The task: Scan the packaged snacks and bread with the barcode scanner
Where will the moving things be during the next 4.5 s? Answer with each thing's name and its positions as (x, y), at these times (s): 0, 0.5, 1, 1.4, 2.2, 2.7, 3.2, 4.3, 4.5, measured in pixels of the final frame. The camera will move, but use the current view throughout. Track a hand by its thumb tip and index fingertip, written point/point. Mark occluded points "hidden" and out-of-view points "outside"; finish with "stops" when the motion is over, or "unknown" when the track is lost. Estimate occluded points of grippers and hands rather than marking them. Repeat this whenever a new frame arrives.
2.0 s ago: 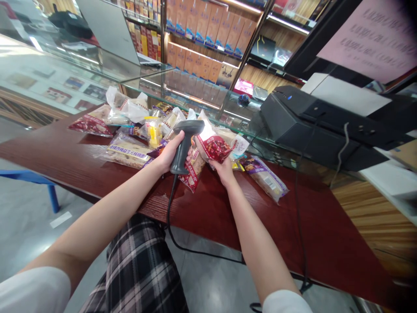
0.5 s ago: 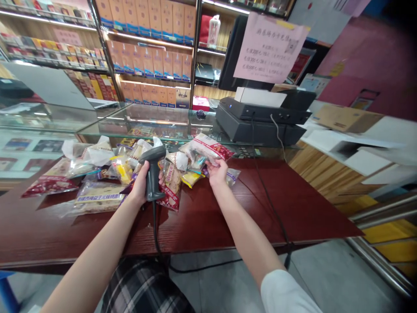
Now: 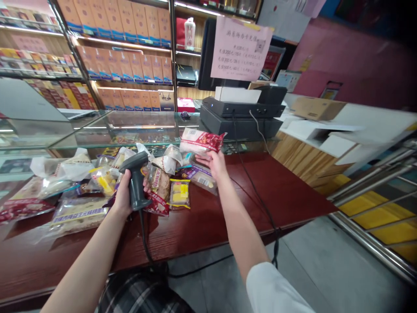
black barcode scanner: (136, 179) (136, 180) (136, 178) (136, 179) (156, 192) (157, 192) (147, 184) (139, 181) (141, 181)
red and clear snack bag: (201, 142) (213, 158) (234, 169) stops
purple and clear snack bag: (203, 179) (203, 179) (203, 179) (198, 178) (184, 165) (186, 165) (209, 158) (228, 171) (228, 171)
small teal-edged cake packet: (187, 159) (187, 159) (187, 159) (187, 159) (187, 159) (187, 159) (187, 159) (198, 164) (201, 157)
left hand: (130, 169)/(145, 175) (131, 169)/(146, 175) (131, 168)/(143, 176) (131, 169)/(144, 175) (156, 181)/(163, 197) (157, 179)/(162, 200) (142, 172)/(158, 181) (131, 168)/(147, 178) (132, 168)/(150, 176)
right hand: (206, 153)/(206, 149) (213, 169)/(215, 154) (205, 167)/(209, 172) (201, 169)/(205, 172) (190, 158)/(192, 158) (191, 159)/(191, 159) (213, 156)/(219, 148) (197, 169)/(202, 163) (206, 155)/(204, 156)

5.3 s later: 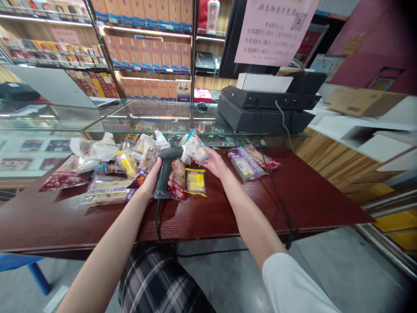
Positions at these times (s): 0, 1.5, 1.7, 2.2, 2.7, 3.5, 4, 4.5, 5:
black barcode scanner: (166, 170) (163, 170) (163, 169) (163, 170) (163, 170) (164, 170) (163, 173) (162, 176) (161, 182)
small teal-edged cake packet: (195, 148) (224, 150) (215, 156) stops
white-wrapped bread packet: (189, 147) (189, 147) (189, 147) (190, 146) (212, 170) (206, 171) (198, 168) (199, 167) (194, 165)
left hand: (160, 156)/(169, 175) (158, 155)/(172, 166) (158, 155)/(171, 167) (159, 156)/(171, 168) (159, 155)/(169, 170) (159, 156)/(169, 170) (160, 156)/(172, 170) (158, 161)/(168, 173) (155, 171)/(169, 181)
right hand: (206, 149)/(200, 148) (223, 150)/(226, 144) (208, 157)/(209, 146) (201, 158)/(197, 153) (224, 140)/(217, 145) (201, 166)/(198, 161) (196, 172)/(192, 158) (200, 171)/(205, 164) (194, 176)/(197, 160)

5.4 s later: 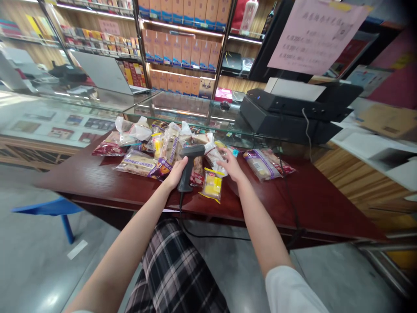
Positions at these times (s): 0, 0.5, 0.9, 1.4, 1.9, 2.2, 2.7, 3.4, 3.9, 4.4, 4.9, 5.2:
black barcode scanner: (188, 166) (187, 169) (186, 166) (185, 166) (184, 165) (183, 165) (183, 165) (186, 168) (185, 167) (184, 167) (183, 165) (180, 162)
small teal-edged cake packet: (233, 153) (233, 153) (233, 153) (233, 153) (233, 153) (234, 155) (227, 150) (210, 153) (251, 149) (257, 172) stops
white-wrapped bread packet: (215, 156) (217, 147) (212, 149) (214, 149) (263, 150) (246, 156) stops
left hand: (188, 156)/(194, 169) (187, 158)/(193, 174) (186, 156)/(192, 170) (184, 155)/(191, 168) (180, 153)/(191, 163) (180, 154)/(191, 163) (181, 153)/(190, 165) (185, 157)/(194, 170) (183, 155)/(193, 166) (182, 155)/(192, 166) (179, 152)/(190, 164) (174, 150)/(187, 161)
right hand: (215, 163)/(218, 150) (215, 155)/(224, 142) (211, 159)/(218, 144) (217, 159)/(221, 143) (235, 159)/(236, 148) (225, 161)/(230, 154) (231, 151)/(229, 151) (216, 157)/(214, 152) (255, 148)/(253, 145) (223, 164)/(226, 158) (217, 161)/(216, 162) (212, 172)/(213, 174)

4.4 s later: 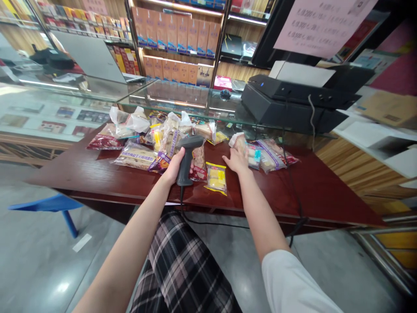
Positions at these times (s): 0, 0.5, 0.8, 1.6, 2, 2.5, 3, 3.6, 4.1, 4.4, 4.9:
small yellow cake packet: (216, 177) (216, 177) (216, 179) (223, 150) (219, 155) (217, 155) (216, 153) (222, 139) (224, 139) (224, 139) (220, 143)
left hand: (184, 147)/(195, 158) (181, 144)/(192, 156) (176, 142)/(190, 153) (177, 143)/(191, 153) (178, 143)/(191, 153) (182, 145)/(192, 157) (184, 145)/(194, 158) (190, 150)/(197, 165) (190, 150)/(198, 163) (192, 150)/(198, 165) (194, 149)/(196, 168)
right hand: (225, 155)/(228, 149) (220, 153)/(219, 154) (215, 164)/(216, 166) (233, 143)/(234, 144) (219, 154)/(221, 148) (216, 160)/(222, 148) (217, 156)/(218, 147) (223, 146)/(226, 137) (224, 146)/(228, 137) (223, 146)/(227, 136) (221, 146)/(223, 137)

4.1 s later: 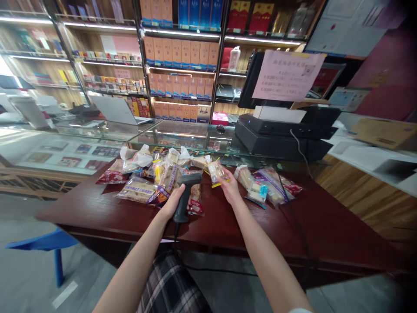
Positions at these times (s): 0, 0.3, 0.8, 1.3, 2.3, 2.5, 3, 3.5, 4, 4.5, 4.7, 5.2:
small yellow cake packet: (216, 172) (216, 172) (213, 176) (226, 176) (237, 191) stops
yellow-edged pastry packet: (216, 169) (216, 169) (216, 169) (216, 169) (216, 169) (216, 169) (216, 173) (216, 173) (218, 169) (211, 166) (208, 166) (206, 167)
left hand: (185, 184)/(194, 196) (187, 184)/(193, 198) (188, 182)/(192, 201) (179, 178)/(191, 189) (176, 179)/(190, 185) (176, 179)/(190, 186) (177, 180)/(187, 190) (177, 181)/(187, 190) (177, 182)/(188, 190) (179, 184)/(191, 193) stops
right hand: (218, 178)/(222, 169) (217, 178)/(220, 168) (215, 178)/(217, 169) (227, 178)/(227, 169) (216, 186)/(213, 172) (212, 182)/(211, 167) (215, 177)/(217, 169) (208, 178)/(213, 172) (225, 170)/(222, 169) (216, 171)/(216, 168) (213, 171)/(211, 166) (211, 172)/(210, 166)

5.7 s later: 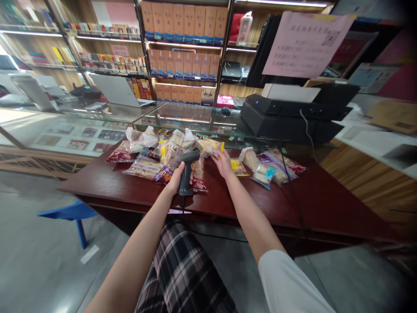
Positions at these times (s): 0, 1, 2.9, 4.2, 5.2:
black barcode scanner: (186, 171) (185, 170) (184, 147) (191, 155) (187, 152)
yellow-edged pastry packet: (213, 147) (234, 160) hidden hidden (231, 156)
red and clear snack bag: (199, 176) (199, 176) (220, 151) (220, 137) (242, 146)
left hand: (184, 160)/(194, 171) (181, 161)/(190, 172) (181, 138)/(191, 144) (190, 143)/(200, 154) (185, 140)/(196, 149)
right hand: (218, 150)/(216, 144) (217, 160)/(217, 158) (223, 154)/(227, 150) (230, 146)/(230, 139) (229, 157)/(236, 148)

